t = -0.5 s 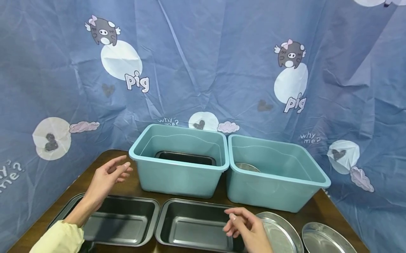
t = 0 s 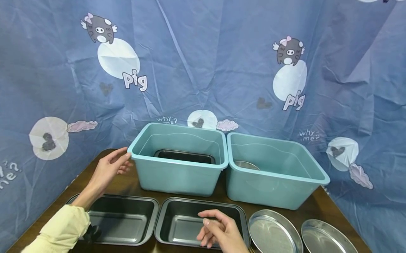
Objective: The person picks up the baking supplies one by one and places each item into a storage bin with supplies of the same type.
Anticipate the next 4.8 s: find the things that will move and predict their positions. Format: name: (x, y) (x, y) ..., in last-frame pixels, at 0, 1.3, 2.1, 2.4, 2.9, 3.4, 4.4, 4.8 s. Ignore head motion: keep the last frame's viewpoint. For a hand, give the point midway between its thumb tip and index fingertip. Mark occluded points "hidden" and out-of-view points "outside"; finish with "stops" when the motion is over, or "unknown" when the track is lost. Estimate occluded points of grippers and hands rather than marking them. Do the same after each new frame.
right hand: (198, 213) (167, 219) (154, 231) (155, 231) (157, 228) (157, 229) (146, 229) (144, 228)

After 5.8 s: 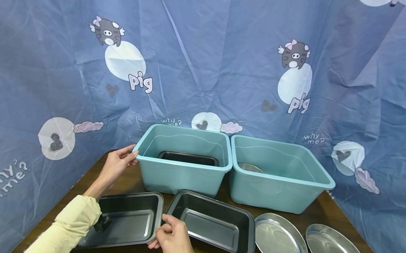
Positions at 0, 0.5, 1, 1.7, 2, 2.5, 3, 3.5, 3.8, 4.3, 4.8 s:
dark metal loaf pan: (112, 221) (117, 219) (123, 217) (138, 207) (143, 206) (151, 203) (160, 200) (166, 198) (171, 195) (180, 187) (187, 177)
right hand: (155, 218) (161, 214) (165, 211) (177, 204) (181, 203) (190, 201) (200, 199) (208, 198) (215, 197) (226, 193) (232, 186)

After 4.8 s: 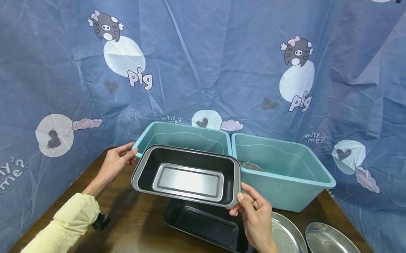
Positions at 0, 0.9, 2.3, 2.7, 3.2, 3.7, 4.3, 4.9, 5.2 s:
dark metal loaf pan: (187, 176) (197, 160) (198, 145) (196, 142) (194, 142) (193, 143) (199, 150) (184, 157) (184, 157)
right hand: (233, 185) (238, 171) (231, 157) (228, 152) (225, 150) (223, 148) (218, 145) (216, 146) (220, 150)

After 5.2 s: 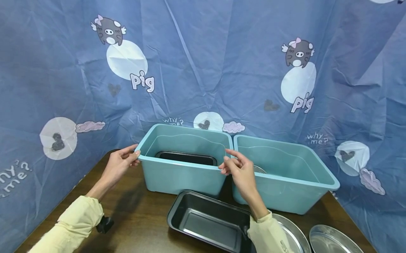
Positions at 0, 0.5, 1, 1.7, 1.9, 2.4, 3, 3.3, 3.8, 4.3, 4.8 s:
right hand: (221, 152) (223, 164) (225, 173) (233, 181) (235, 184) (240, 189) (244, 195) (246, 199) (249, 204) (257, 213) (259, 220)

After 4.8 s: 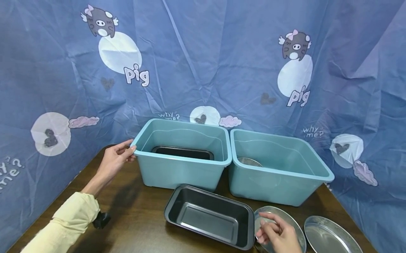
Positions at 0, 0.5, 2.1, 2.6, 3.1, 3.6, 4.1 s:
dark metal loaf pan: (209, 217) (209, 217) (209, 217) (210, 217) (210, 217) (210, 216) (216, 211)
right hand: (255, 213) (254, 219) (244, 231) unknown

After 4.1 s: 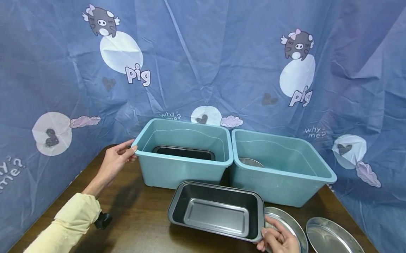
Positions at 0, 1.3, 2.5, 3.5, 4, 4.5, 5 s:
dark metal loaf pan: (217, 212) (217, 189) (213, 157) (207, 143) (204, 142) (199, 141) (197, 140)
right hand: (259, 218) (265, 197) (253, 166) (244, 152) (239, 148) (233, 144) (229, 142)

